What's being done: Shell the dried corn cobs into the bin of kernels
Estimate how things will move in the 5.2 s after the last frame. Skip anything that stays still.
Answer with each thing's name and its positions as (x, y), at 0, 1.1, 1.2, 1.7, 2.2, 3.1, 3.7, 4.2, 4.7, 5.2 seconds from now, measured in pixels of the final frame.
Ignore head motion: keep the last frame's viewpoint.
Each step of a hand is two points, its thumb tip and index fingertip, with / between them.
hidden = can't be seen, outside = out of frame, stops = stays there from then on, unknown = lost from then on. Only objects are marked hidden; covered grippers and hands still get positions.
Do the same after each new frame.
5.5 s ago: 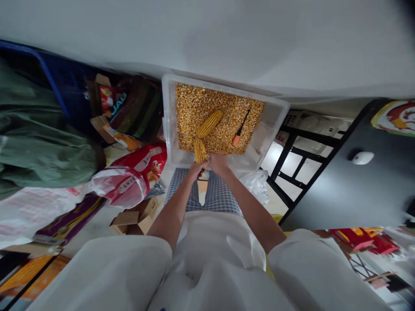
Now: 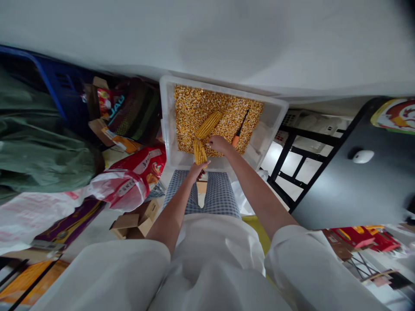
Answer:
yellow dried corn cob: (200, 153) (199, 152) (198, 152) (200, 152) (200, 152) (197, 153) (199, 153) (209, 156) stops
right hand: (208, 144)/(210, 145) (206, 158)/(206, 158) (206, 158)/(206, 158) (206, 152)/(209, 153) (209, 145)/(210, 146) (203, 145)/(204, 146) (208, 144)/(210, 143) (222, 145)/(224, 147) (220, 146)/(221, 148) (218, 146)/(220, 146)

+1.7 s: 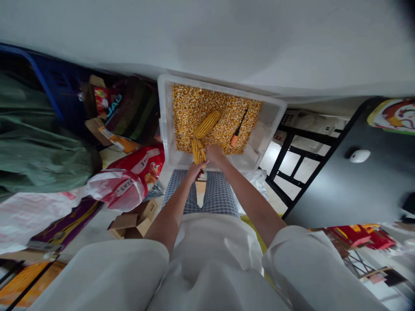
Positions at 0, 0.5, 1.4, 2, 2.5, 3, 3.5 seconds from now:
yellow dried corn cob: (198, 152) (199, 152) (196, 152) (197, 153) (208, 155) stops
left hand: (208, 162)/(204, 166) (208, 161)/(205, 166) (207, 160)/(203, 166) (207, 163)/(203, 168) (214, 167)/(210, 170) (215, 164)/(211, 168) (216, 164)/(211, 168)
right hand: (205, 152)/(207, 153) (207, 145)/(208, 146) (202, 144)/(203, 146) (207, 143)/(209, 142) (221, 145)/(222, 147) (218, 146)/(220, 148) (217, 146)/(218, 146)

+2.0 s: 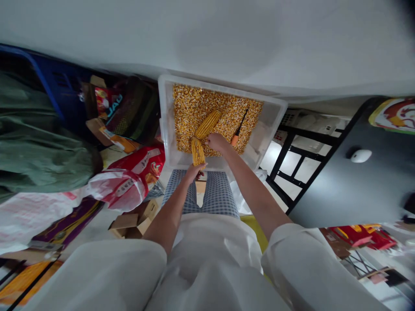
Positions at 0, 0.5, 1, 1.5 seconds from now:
yellow dried corn cob: (198, 153) (208, 155) stops
left hand: (207, 163)/(203, 168) (214, 167)/(210, 170) (215, 164)/(211, 168) (216, 164)/(211, 168)
right hand: (207, 143)/(209, 142) (221, 145)/(223, 147) (219, 146)/(220, 148) (217, 146)/(219, 146)

